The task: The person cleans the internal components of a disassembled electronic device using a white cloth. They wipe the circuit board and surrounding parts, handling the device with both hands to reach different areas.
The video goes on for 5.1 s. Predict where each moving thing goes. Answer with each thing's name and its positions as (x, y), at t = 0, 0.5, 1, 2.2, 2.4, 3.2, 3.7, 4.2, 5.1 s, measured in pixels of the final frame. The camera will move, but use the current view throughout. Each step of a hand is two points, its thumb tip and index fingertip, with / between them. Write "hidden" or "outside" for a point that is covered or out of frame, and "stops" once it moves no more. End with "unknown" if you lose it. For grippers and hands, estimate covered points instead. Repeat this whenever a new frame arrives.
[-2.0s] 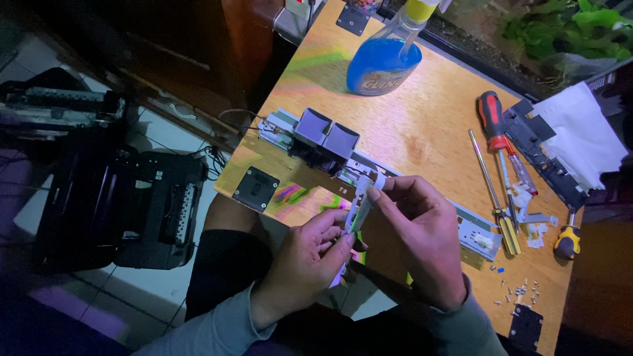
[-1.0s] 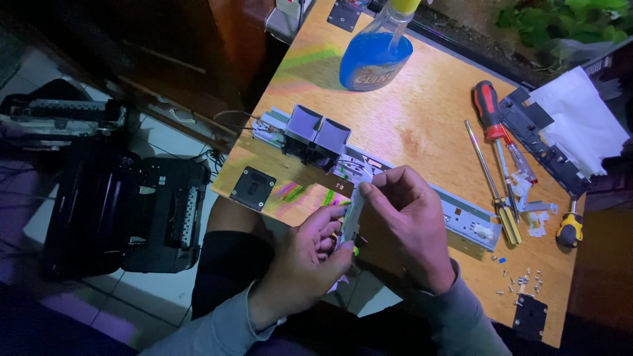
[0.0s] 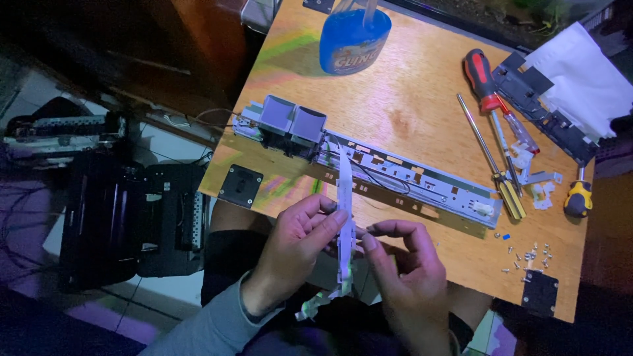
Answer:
white ribbon cable with plastic guide: (345, 225) (348, 227) (350, 232) (349, 233) (346, 231) (349, 239) (347, 236) (342, 239) (306, 211)
crumpled white cloth: hidden hidden (426, 284) (384, 219) (353, 224) (362, 236) (411, 254) (385, 235) (357, 186)
left hand: (344, 213)/(348, 224) (347, 215)/(350, 221) (349, 209)/(341, 222) (347, 206)/(343, 222) (346, 205)/(346, 220) (347, 206)/(343, 222) (345, 207)/(342, 218) (341, 220)/(352, 223) (315, 219)/(327, 203)
right hand: (367, 242)/(374, 229) (351, 254)/(357, 241) (431, 286)/(444, 245) (388, 229)/(389, 206) (352, 232)/(360, 228) (365, 247)/(370, 241) (420, 245)/(400, 235) (355, 223)/(350, 218) (334, 200)/(331, 179)

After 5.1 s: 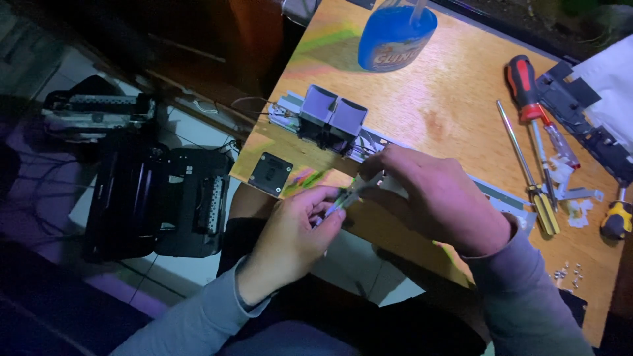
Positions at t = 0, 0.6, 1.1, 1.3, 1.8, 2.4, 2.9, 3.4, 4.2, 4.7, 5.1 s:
white ribbon cable with plastic guide: (336, 205) (335, 196) (338, 198) (337, 198) (342, 196) (341, 199) (335, 191) (339, 190) (331, 183) (334, 188) (336, 188)
crumpled white cloth: (392, 184) (388, 182) (385, 180) (381, 179) (386, 171) (387, 179) (381, 175) stops
left hand: (344, 213)/(356, 198) (333, 207)/(344, 184) (337, 211)/(342, 188) (335, 212)/(339, 190) (337, 206)/(345, 205) (344, 212)/(345, 190) (334, 204)/(336, 179) (332, 204)/(336, 180) (328, 197)/(330, 173) (330, 200)/(336, 176) (330, 200)/(337, 176)
right hand: (366, 196)/(365, 174) (352, 190)/(355, 183) (361, 193)/(364, 175) (355, 192)/(361, 175) (361, 176)/(357, 167) (359, 195)/(351, 172) (352, 185)/(351, 171) (355, 185)/(352, 173) (353, 184)/(354, 171) (351, 182)/(354, 173) (351, 181)/(359, 170)

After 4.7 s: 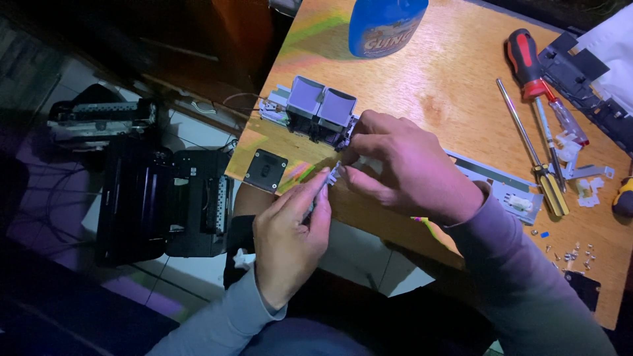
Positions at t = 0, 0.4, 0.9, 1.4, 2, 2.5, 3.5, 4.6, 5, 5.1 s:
white ribbon cable with plastic guide: (327, 182) (330, 182) (332, 190) (339, 189) (342, 189) (334, 203) (346, 214) (378, 237) stops
crumpled white cloth: (370, 164) (372, 165) (376, 157) (381, 165) (379, 163) (378, 164) (475, 249) (472, 225) stops
left hand: (324, 194)/(328, 170) (324, 195)/(330, 170) (332, 198)/(334, 179) (336, 200)/(341, 181) (340, 198)/(345, 181) (338, 198)/(345, 184) (350, 218)/(351, 207) (373, 225)/(368, 217) (387, 247)/(375, 223) (386, 249)/(377, 229)
right hand: (344, 175)/(348, 165) (345, 173)/(353, 162) (343, 169)/(356, 155) (358, 173)/(363, 165) (366, 175)/(367, 165) (357, 169)/(358, 164) (440, 230)/(443, 214) (422, 272)/(438, 237) (381, 282)/(389, 254) (379, 282)/(388, 255)

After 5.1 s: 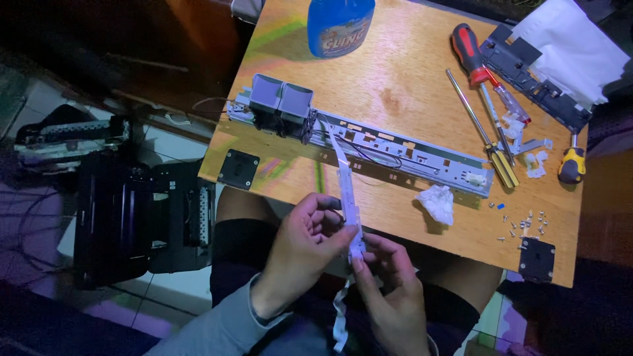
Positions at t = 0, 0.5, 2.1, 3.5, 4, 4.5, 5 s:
white ribbon cable with plastic guide: (351, 218) (344, 218) (416, 152) (389, 143) (359, 129) (362, 131) (355, 127)
metal printer rail with cartridge carriage: (357, 144) (357, 144) (357, 144) (349, 130) (344, 127) (340, 123) (338, 116)
left hand: (356, 229)/(348, 212) (349, 226)/(341, 206) (346, 175)/(344, 158) (229, 97)/(235, 88) (225, 106)/(228, 92) (215, 105)/(220, 96) (224, 100)/(225, 91)
right hand: (355, 262)/(362, 237) (350, 266)/(352, 244) (467, 167)/(443, 165) (393, 144)/(396, 118) (353, 137)/(360, 134) (351, 131)/(367, 134) (349, 136)/(349, 117)

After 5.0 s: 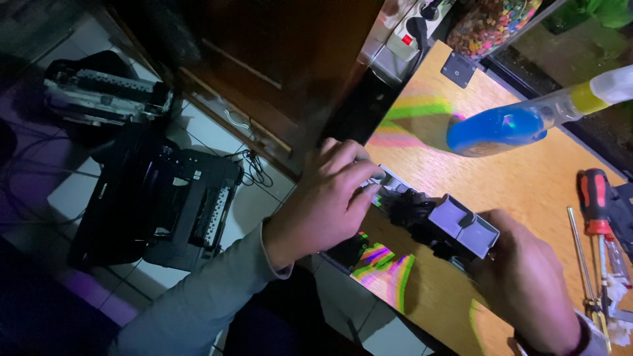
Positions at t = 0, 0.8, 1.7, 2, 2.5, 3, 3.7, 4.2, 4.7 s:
white ribbon cable with plastic guide: (490, 257) (485, 251) (491, 256) (497, 255) (492, 268) (482, 271) (471, 261) (476, 260) (487, 257)
metal printer rail with cartridge carriage: (475, 237) (479, 250) (481, 253) (480, 250) (479, 253) (474, 252) (466, 247) stops
left hand: (376, 191)/(377, 179) (385, 187)/(388, 190) (382, 190)/(391, 183) (381, 194)/(393, 181) (384, 196)/(394, 183) (387, 192)/(397, 176) (379, 186)/(389, 173) (385, 187)/(389, 173) (387, 185)/(389, 172)
right hand: (472, 257)/(474, 234) (479, 262)/(504, 262) (508, 268)/(501, 252) (502, 278)/(502, 247) (513, 293)/(524, 285) (517, 292)/(521, 298) (508, 304)/(502, 272) (511, 298)/(505, 270) (518, 291)/(515, 262)

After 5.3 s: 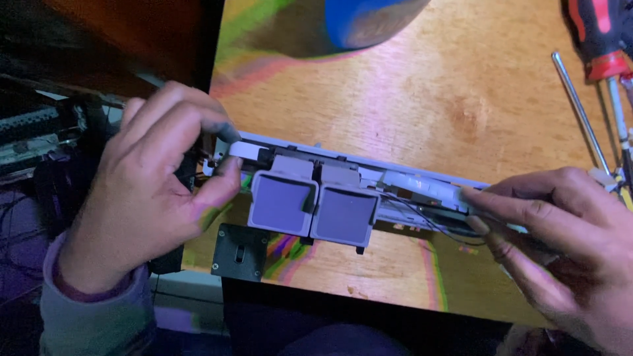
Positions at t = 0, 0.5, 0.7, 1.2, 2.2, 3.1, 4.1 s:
white ribbon cable with plastic guide: (425, 188) (424, 191) (424, 188) (432, 203) (444, 183) (424, 191) (427, 190)
left hand: (233, 160)/(224, 137) (232, 160)/(223, 141) (232, 157)/(224, 141) (232, 155)/(224, 141) (232, 157)/(225, 144) (226, 156)/(224, 144) (363, 281)/(359, 247)
right hand: (483, 228)/(467, 193) (483, 227)/(463, 191) (481, 224)/(461, 192) (474, 235)/(467, 200) (501, 193)/(491, 174) (478, 229)/(469, 188) (493, 226)/(467, 189)

